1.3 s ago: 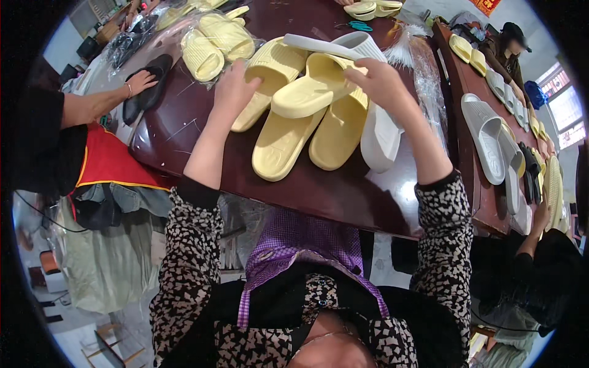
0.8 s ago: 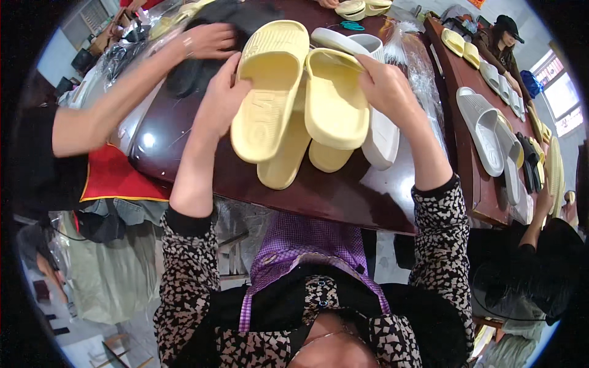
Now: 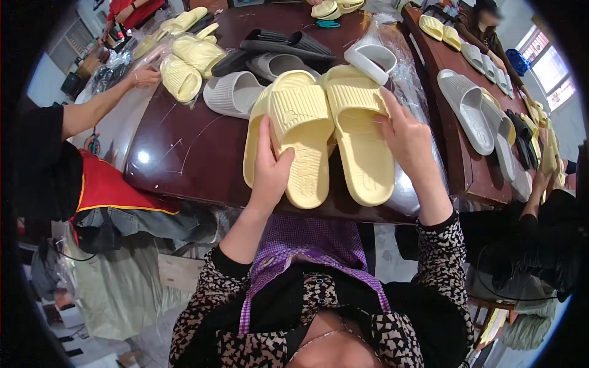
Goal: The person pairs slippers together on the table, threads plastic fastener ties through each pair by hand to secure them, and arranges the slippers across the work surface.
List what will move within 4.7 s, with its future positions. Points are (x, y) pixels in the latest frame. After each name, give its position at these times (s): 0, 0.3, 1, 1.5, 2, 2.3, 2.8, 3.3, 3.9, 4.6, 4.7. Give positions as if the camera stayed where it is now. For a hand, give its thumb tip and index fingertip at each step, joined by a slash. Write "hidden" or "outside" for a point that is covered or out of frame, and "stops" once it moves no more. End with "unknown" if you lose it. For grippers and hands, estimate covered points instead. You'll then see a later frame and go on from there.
yellow slipper: (302, 138) (309, 135) (335, 168) (447, 142) (477, 133) (451, 113) stops
yellow slipper: (361, 133) (370, 123) (369, 130) (482, 131) (505, 113) (486, 114) (486, 114) (486, 114) (486, 114) hidden hidden
light gray slipper: (371, 58) (371, 58) (371, 58) (371, 58) (371, 58) (371, 58) outside outside (470, 67) (412, 55) (412, 55)
light gray slipper: (366, 136) (366, 136) (366, 136) (366, 136) (366, 136) (366, 136) (362, 142) (231, 32) (516, 139) (490, 89) (497, 99)
left hand: (291, 148)/(271, 117) (300, 152)/(276, 117) (256, 167)/(252, 146) (263, 146)/(258, 133) (273, 157)/(268, 144) (294, 163)/(292, 148) (112, 112)/(112, 40) unknown
right hand: (384, 120)/(383, 101) (362, 134)/(377, 128) (367, 134)/(368, 132) (475, 130)/(481, 137) (496, 114)/(505, 120) (493, 110)/(498, 110) (367, 91)/(369, 54) outside (498, 94)/(496, 74) (494, 98)/(495, 83) (478, 84)/(478, 69)

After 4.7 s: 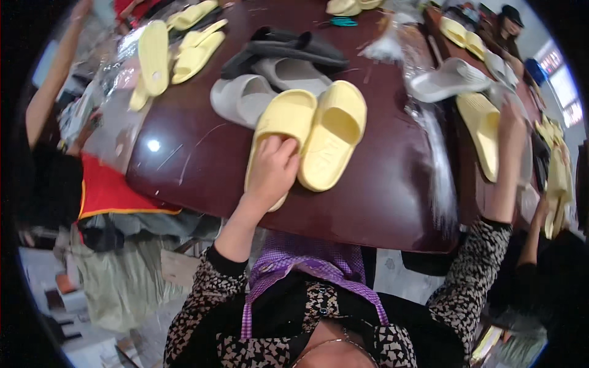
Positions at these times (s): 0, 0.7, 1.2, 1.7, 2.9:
yellow slipper: (279, 138) (279, 138) (279, 138) (279, 138) (311, 147)
yellow slipper: (333, 135) (333, 135) (333, 135) (333, 135) (357, 162)
light gray slipper: (449, 81) (455, 95) (482, 103) (493, 111) (491, 126)
light gray slipper: (519, 124) (536, 185) stops
left hand: (296, 156)/(294, 145) (297, 161)/(297, 149) (295, 165)/(292, 158) (301, 167)/(299, 157) (336, 154)/(336, 141)
right hand: (502, 106)/(502, 92) (463, 94)/(467, 96) (487, 98)/(487, 97) (503, 103)/(504, 100) (363, 139)/(362, 127)

